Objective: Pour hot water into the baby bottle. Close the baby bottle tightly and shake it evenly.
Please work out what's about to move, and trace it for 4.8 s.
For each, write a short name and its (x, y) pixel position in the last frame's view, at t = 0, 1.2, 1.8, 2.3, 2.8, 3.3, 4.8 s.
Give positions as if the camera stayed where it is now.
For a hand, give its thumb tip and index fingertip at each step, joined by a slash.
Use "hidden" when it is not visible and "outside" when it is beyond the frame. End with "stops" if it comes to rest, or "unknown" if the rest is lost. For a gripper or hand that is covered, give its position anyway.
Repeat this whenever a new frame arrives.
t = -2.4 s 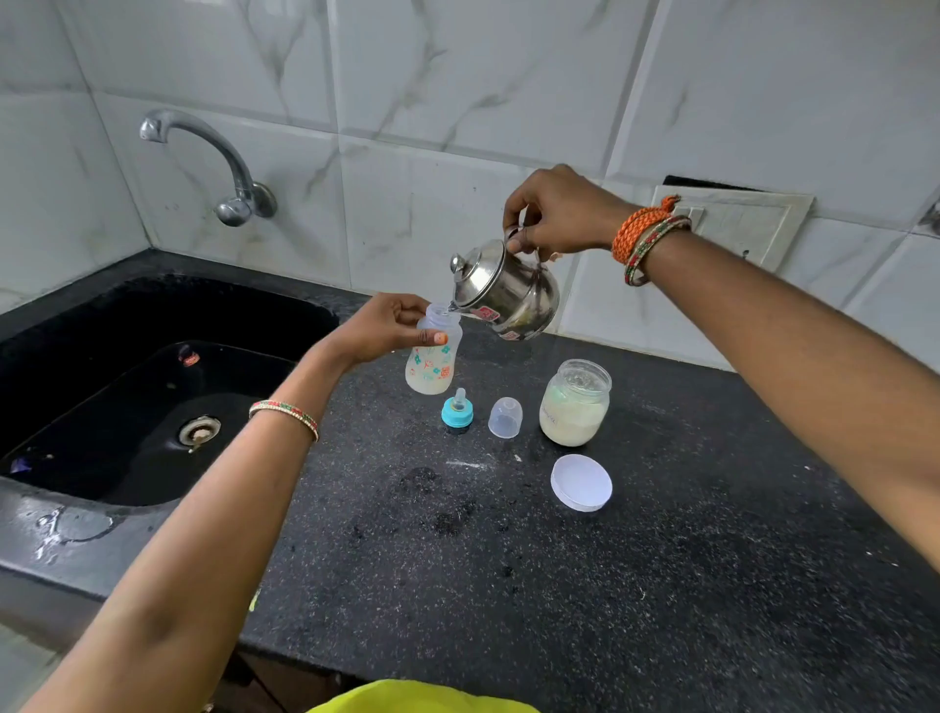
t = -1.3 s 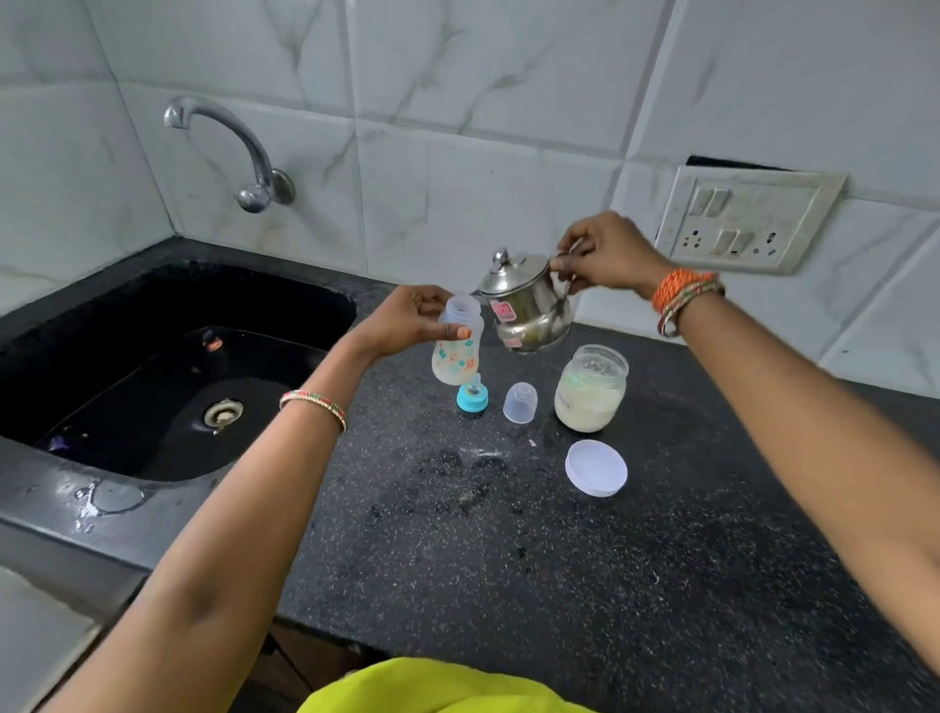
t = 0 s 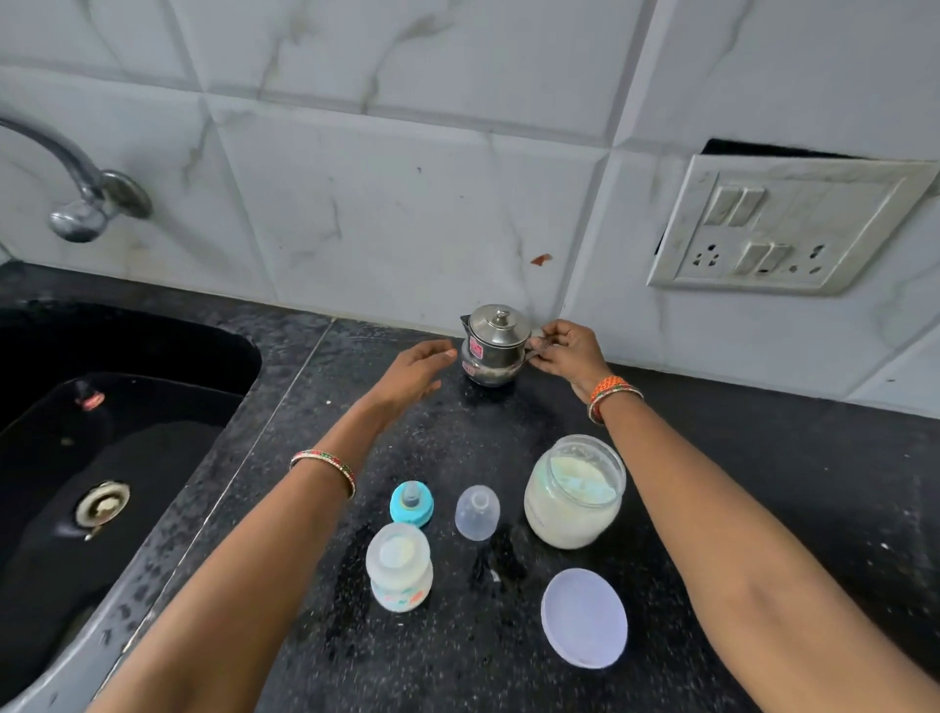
small steel kettle: (495, 347) (472, 398) stops
teal nipple ring: (411, 503) (411, 503) (404, 495) (387, 543) (385, 538) (388, 541) (397, 528)
left hand: (453, 355)/(453, 346) (360, 584)/(369, 508) (399, 597)/(387, 529) (400, 589)/(386, 522) (401, 596)/(387, 532) (404, 595)/(387, 528) (402, 600)/(395, 525)
right hand: (531, 349)/(538, 340) (459, 525)/(448, 478) (410, 470)/(401, 455) (387, 556)/(362, 508) (348, 574)/(399, 501) (364, 576)/(344, 435) (381, 564)/(379, 507)

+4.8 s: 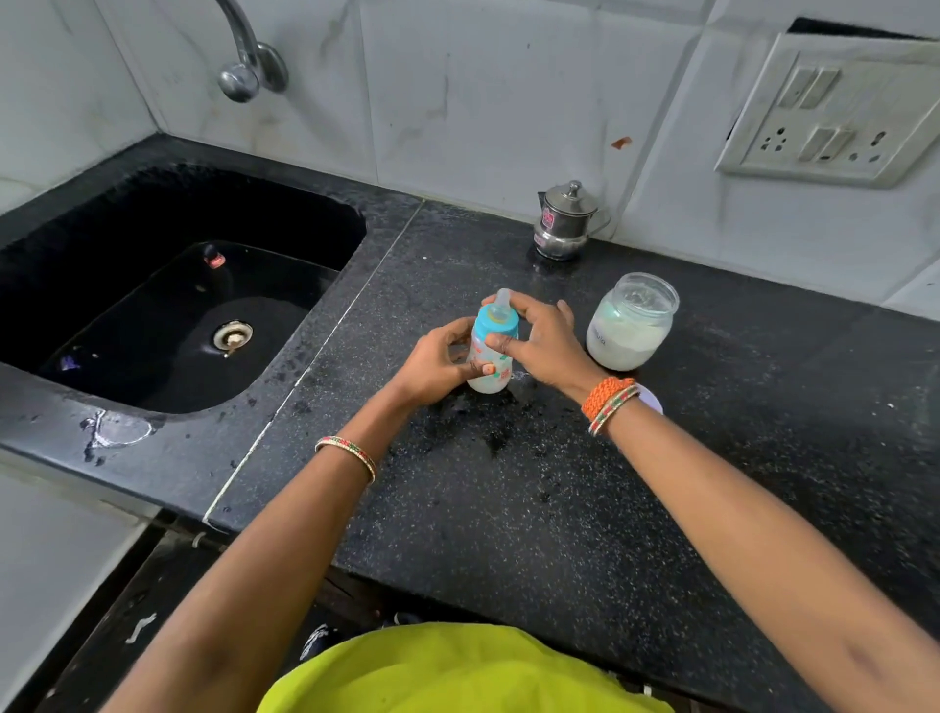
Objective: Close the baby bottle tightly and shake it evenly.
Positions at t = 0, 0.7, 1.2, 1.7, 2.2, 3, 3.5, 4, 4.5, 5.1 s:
patterned baby bottle: (491, 362) (486, 367) (492, 363) (488, 366) (481, 355) (487, 368) (477, 373) (476, 373) (491, 368) (554, 277)
teal nipple ring: (496, 319) (491, 326) (502, 336) (494, 327) (495, 325) (486, 334) (492, 341) (490, 339) (494, 340) (603, 227)
clear bottle cap: (551, 343) (551, 343) (551, 343) (551, 343) (551, 343) (515, 292) (497, 317) (497, 316) (498, 317) (628, 201)
left hand: (495, 372)/(490, 327) (497, 380)/(496, 329) (496, 351)/(481, 325) (497, 380)/(490, 326) (506, 372)/(497, 342) (507, 383)/(495, 331) (501, 381)/(493, 341) (499, 383)/(492, 340) (499, 389)/(494, 332) (550, 306)/(530, 236)
right hand: (486, 337)/(485, 300) (473, 339)/(477, 308) (478, 336)/(501, 312) (483, 339)/(475, 302) (484, 333)/(495, 301) (497, 294)/(517, 267) (476, 327)/(492, 291) (475, 333)/(495, 288) (488, 364)/(498, 293) (552, 258)/(649, 166)

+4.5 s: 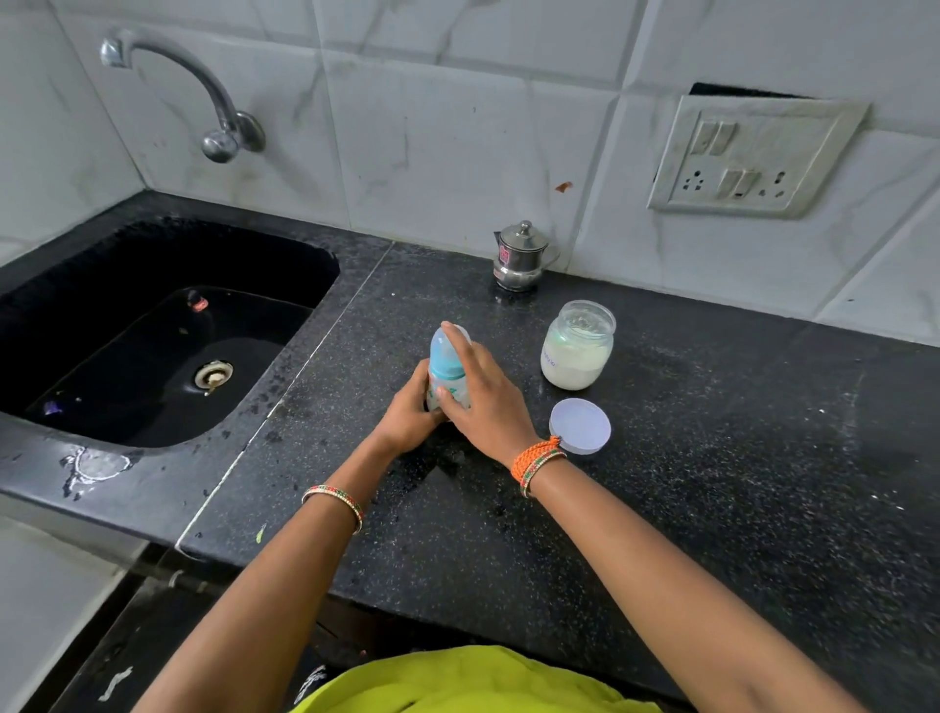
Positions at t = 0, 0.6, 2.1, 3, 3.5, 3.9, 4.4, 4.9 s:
patterned baby bottle: (446, 391) (491, 307) (546, 149) (558, 202) (530, 217) (586, 167) (571, 202) (513, 276)
teal nipple ring: (446, 365) (524, 265) (629, 121) (623, 134) (562, 152) (665, 165) (633, 193) (549, 237)
clear bottle cap: (448, 344) (541, 242) (673, 103) (655, 89) (582, 111) (715, 157) (662, 189) (570, 216)
left hand: (457, 411)/(451, 359) (490, 333)/(472, 272) (457, 224)/(454, 208) (476, 246)/(486, 231) (482, 244)/(490, 228) (467, 249)/(477, 235) (469, 251)/(477, 238) (515, 293)/(508, 273)
right hand: (442, 387)/(446, 322) (488, 290)/(564, 211) (589, 104)/(687, 87) (580, 145)/(666, 64) (523, 173)/(603, 66) (603, 161)/(705, 130) (598, 185)/(632, 171) (516, 242)/(582, 198)

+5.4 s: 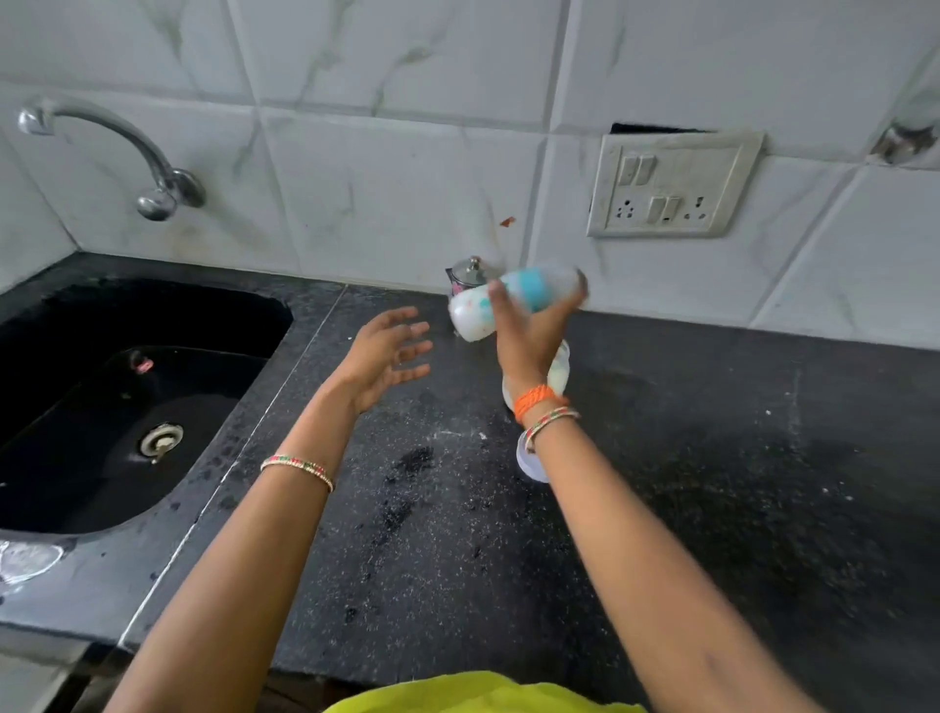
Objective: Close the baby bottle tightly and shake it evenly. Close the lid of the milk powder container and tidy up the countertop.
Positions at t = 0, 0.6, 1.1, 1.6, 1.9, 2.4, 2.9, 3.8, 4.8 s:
patterned baby bottle: (480, 310) (464, 356) (449, 340) (465, 300) (481, 291) (480, 307) (436, 394) stops
teal nipple ring: (527, 290) (467, 306) (477, 296) (498, 251) (538, 253) (499, 276) (443, 359) (436, 372) (436, 372)
clear bottle cap: (558, 282) (469, 282) (491, 277) (510, 228) (565, 235) (506, 248) (446, 338) (436, 352) (436, 352)
lavender jar lid: (532, 459) (532, 459) (532, 459) (532, 459) (532, 459) (532, 459) (532, 459) (527, 456) (537, 332)
left hand: (423, 330)/(421, 314) (422, 350)/(429, 336) (426, 340)/(448, 347) (422, 321)/(430, 310) (388, 318)/(393, 299) (399, 343)/(405, 314) (409, 373)/(413, 347) (475, 412)/(481, 396) (557, 385)/(520, 347)
right hand: (473, 304)/(538, 265) (446, 318)/(482, 272) (454, 311)/(485, 269) (449, 276)/(500, 238) (472, 274)/(529, 256) (456, 304)/(504, 279) (417, 393)/(447, 353) (521, 477)/(530, 435) (523, 364)/(521, 324)

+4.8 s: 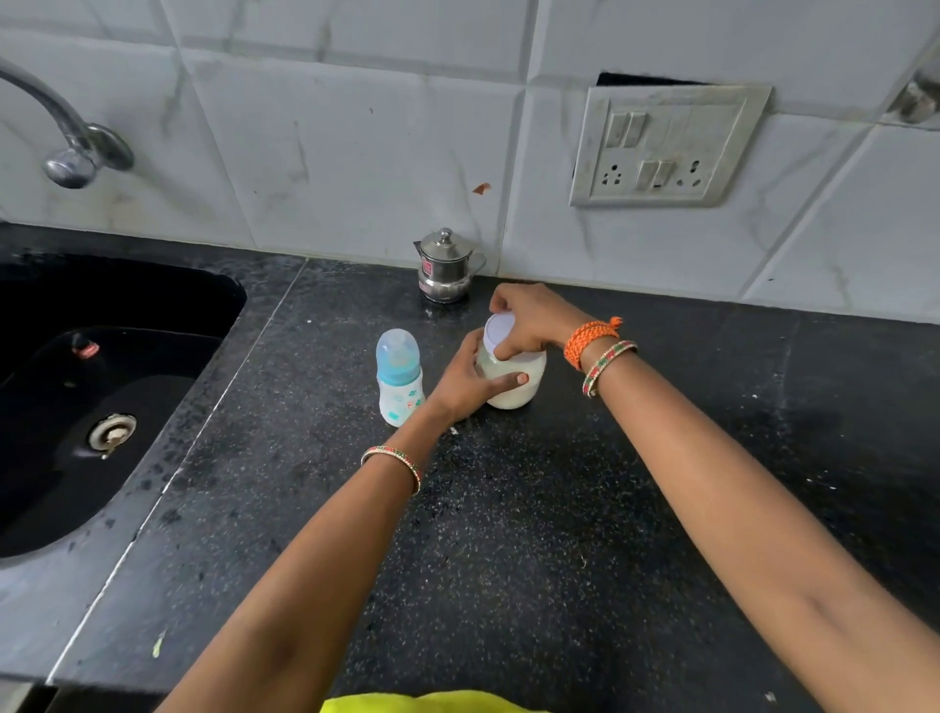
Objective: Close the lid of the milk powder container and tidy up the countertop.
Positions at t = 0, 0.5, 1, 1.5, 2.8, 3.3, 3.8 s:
teal nipple ring: (398, 368) (398, 368) (398, 368) (398, 368) (398, 368) (398, 368) (417, 353)
clear bottle cap: (397, 347) (397, 347) (397, 347) (397, 347) (397, 347) (397, 347) (420, 335)
milk powder jar: (513, 372) (510, 371) (510, 375) (511, 399) (513, 277) stops
lavender jar lid: (505, 332) (509, 336) (502, 344) (512, 357) (515, 243) (509, 237) (515, 245)
left hand: (532, 380)/(494, 335) (525, 380)/(490, 335) (525, 381)/(490, 335) (521, 424)/(498, 348) (429, 247)/(448, 222) (405, 268)/(425, 256) (362, 353)/(377, 350)
right hand: (495, 358)/(493, 312) (489, 289)/(545, 322) (519, 368)/(485, 314) (494, 385)/(502, 336) (515, 273)/(499, 243) (511, 262)/(503, 227) (391, 360)/(415, 299)

